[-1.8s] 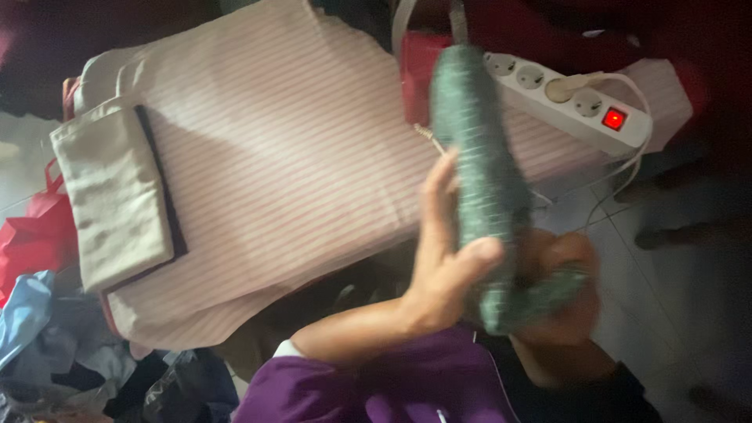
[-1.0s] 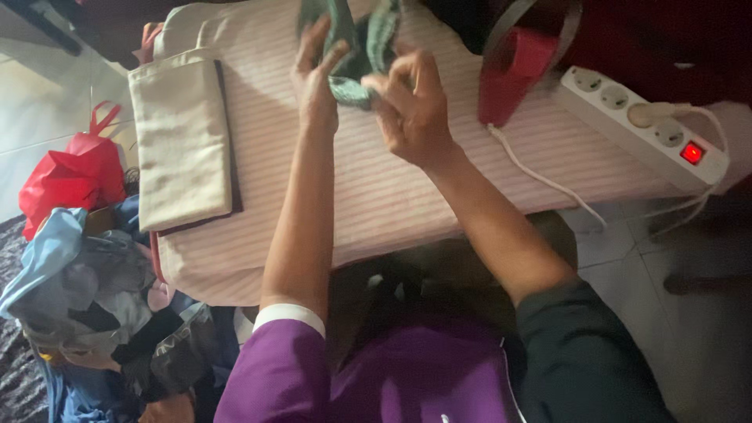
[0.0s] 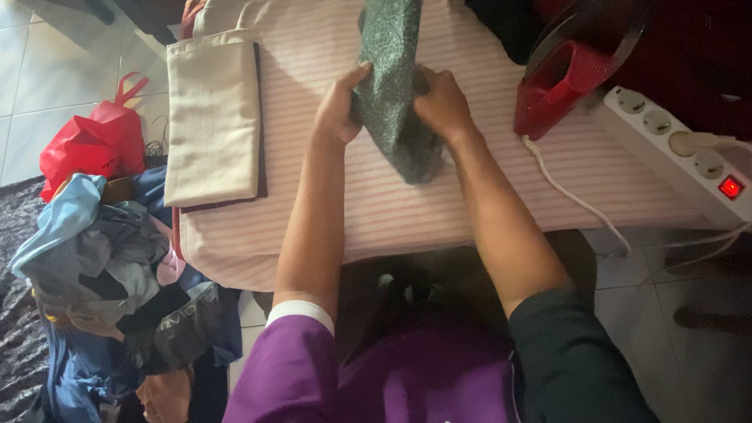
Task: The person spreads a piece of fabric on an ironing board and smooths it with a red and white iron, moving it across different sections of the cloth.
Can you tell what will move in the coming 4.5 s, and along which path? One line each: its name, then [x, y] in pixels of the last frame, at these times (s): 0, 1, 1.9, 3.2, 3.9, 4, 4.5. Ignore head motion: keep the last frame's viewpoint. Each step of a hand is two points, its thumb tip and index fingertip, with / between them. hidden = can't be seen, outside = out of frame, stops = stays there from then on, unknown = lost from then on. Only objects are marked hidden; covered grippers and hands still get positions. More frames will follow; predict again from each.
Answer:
green patterned fabric: [394, 92] [397, 100] [424, 94] [382, 106] [356, 103] [355, 102] [340, 103]
left hand: [363, 61]/[379, 64] [374, 89]/[370, 54] [409, 95]/[408, 71] [283, 59]/[272, 49] [228, 51]/[211, 22] [200, 32]/[158, 16] [415, 109]/[412, 60]
right hand: [411, 97]/[413, 71] [429, 76]/[460, 44] [446, 82]/[446, 90] [461, 31]/outside [415, 145]/[427, 105] [416, 140]/[427, 103] [434, 107]/[438, 67]

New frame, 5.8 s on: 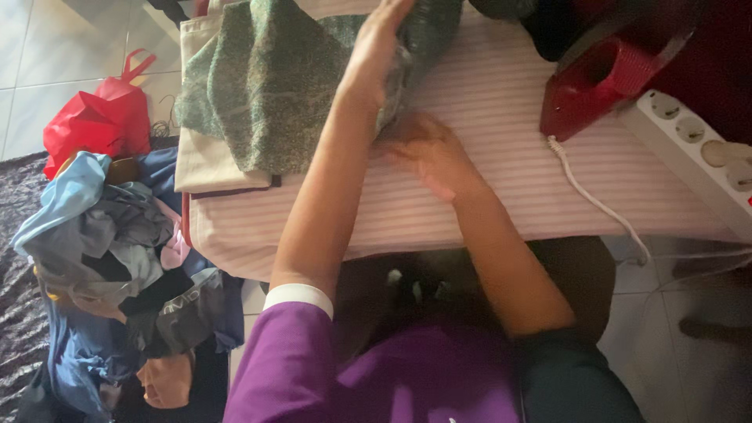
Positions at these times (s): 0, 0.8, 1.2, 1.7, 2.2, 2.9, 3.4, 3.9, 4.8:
green patterned fabric: [317, 88] [356, 99] [354, 100] [353, 103] [355, 94] [372, 91] [368, 79] [370, 88] [374, 88]
left hand: outside [425, 92]/[405, 52] [432, 88]/[413, 46] [436, 93]/[416, 52] [495, 111]/[479, 68] [406, 90]/[404, 62] [402, 123]/[393, 94] [385, 154]/[392, 140] [549, 134]/[551, 49]
right hand: [397, 143]/[390, 133] [445, 69]/[468, 33] [481, 41]/[483, 8] [506, 16]/[506, 20] outside [417, 177]/[411, 141] [421, 112]/[411, 98] [460, 163]/[425, 115] [590, 131]/[699, 115]

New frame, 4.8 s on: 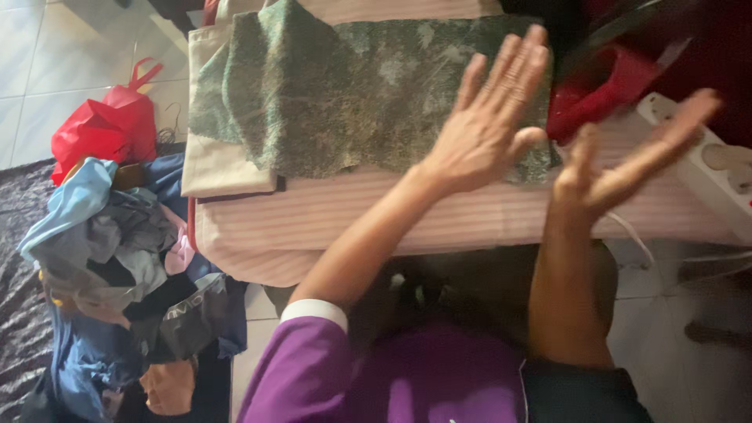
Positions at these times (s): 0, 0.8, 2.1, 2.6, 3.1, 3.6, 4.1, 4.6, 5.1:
green patterned fabric: [370, 96] [370, 96] [414, 97] [382, 110] stops
red and white iron: [605, 80] [605, 80] [708, 58] [571, 73] [534, 124] [544, 101] [548, 110] [565, 155] [546, 94]
left hand: [541, 136]/[540, 53] [532, 154]/[529, 84] [562, 184]/[570, 176] [450, 101]/[439, 64] [445, 99]/[434, 64] [445, 98]/[432, 60] [472, 119]/[465, 81] [470, 119]/[464, 80] [466, 117]/[461, 77]
right hand: [580, 133]/[685, 116] [534, 91]/[574, 72] [654, 75]/[711, 54] [569, 74]/[582, 43] [523, 97]/[535, 84] [535, 73]/[546, 64] [539, 81]/[553, 66] [551, 129]/[569, 115] [535, 60]/[557, 46]

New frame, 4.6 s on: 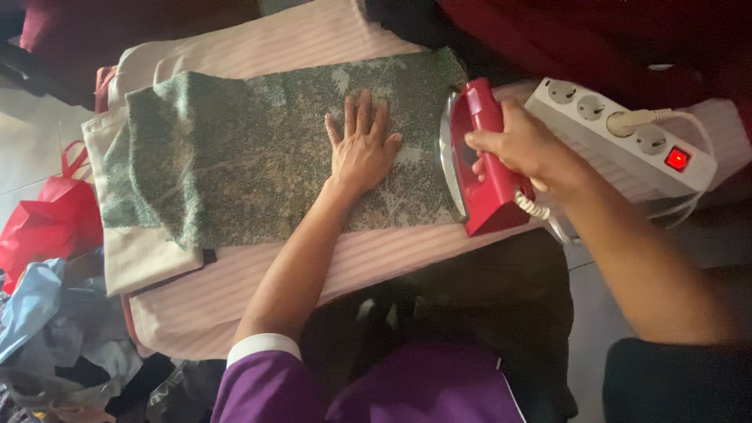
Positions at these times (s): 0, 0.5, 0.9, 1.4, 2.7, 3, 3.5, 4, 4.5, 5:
red and white iron: [484, 159] [453, 103] [466, 160] [429, 94] [403, 167] [385, 153] [367, 126] [368, 152] [342, 112] [370, 120]
left hand: [397, 137]/[382, 101] [392, 136]/[378, 100] [377, 128]/[356, 94] [368, 131]/[347, 98] [332, 162]/[306, 131] [329, 162]/[306, 133] [318, 158]/[300, 134] [311, 164]/[277, 141] [305, 168]/[274, 144] [305, 166]/[266, 145]
right hand: [468, 135]/[482, 116] [437, 73]/[455, 55] [448, 135]/[458, 116] [412, 66]/[426, 47] [375, 144]/[392, 129] [354, 128]/[374, 115] [333, 107]/[344, 87] [339, 136]/[351, 120] [315, 101]/[325, 69] [356, 107]/[360, 79]

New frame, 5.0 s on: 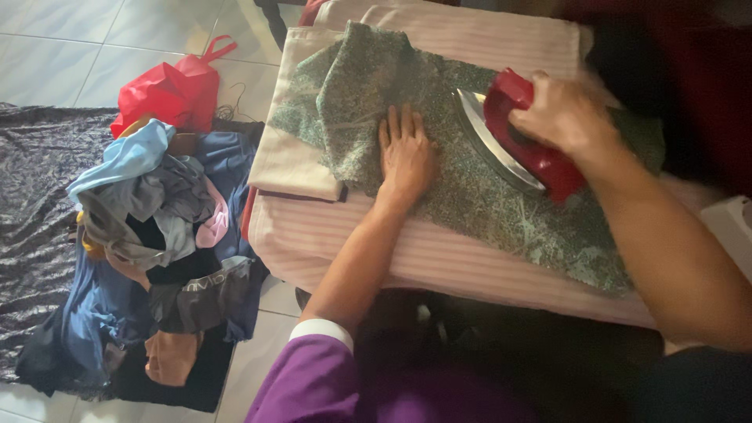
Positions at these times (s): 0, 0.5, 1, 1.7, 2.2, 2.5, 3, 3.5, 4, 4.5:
red and white iron: [519, 135] [465, 86] [513, 144] [464, 128] [465, 159] [461, 161] [479, 190] [470, 189] [480, 162] [469, 148]
left hand: [435, 145]/[413, 110] [425, 151]/[410, 113] [427, 144]/[414, 126] [375, 103]/[373, 85] [378, 106]/[376, 83] [369, 114]/[366, 92] [366, 124]/[354, 99] stops
right hand: [518, 116]/[533, 94] [467, 65]/[474, 39] [490, 116]/[522, 90] [442, 96]/[464, 69] [441, 133]/[459, 114] [434, 137]/[450, 121] [457, 178]/[471, 163] [452, 178]/[465, 168] [459, 139]/[475, 116] [447, 116]/[466, 102]

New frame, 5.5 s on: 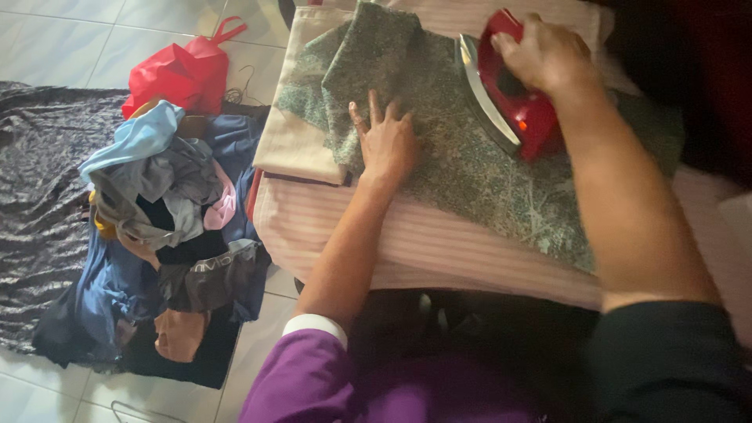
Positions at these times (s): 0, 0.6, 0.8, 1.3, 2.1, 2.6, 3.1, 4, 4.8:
red and white iron: [508, 92] [566, 133] [557, 102] [569, 162] [563, 137] [526, 106] [497, 89] [475, 79] [438, 83]
left hand: [416, 139]/[411, 117] [429, 156]/[438, 118] [400, 146]/[414, 116] [476, 146]/[473, 112] [486, 168]/[462, 117] [416, 135]/[395, 93] [402, 133]/[386, 95] [389, 128]/[376, 93] [356, 110]/[357, 104]
right hand: [498, 38]/[528, 28] [553, 83]/[575, 88] [547, 52]/[567, 59] [563, 119]/[579, 118] [556, 95]/[562, 96] [506, 71]/[526, 65] [476, 57]/[498, 51] [446, 38]/[463, 43] [424, 29]/[431, 39]

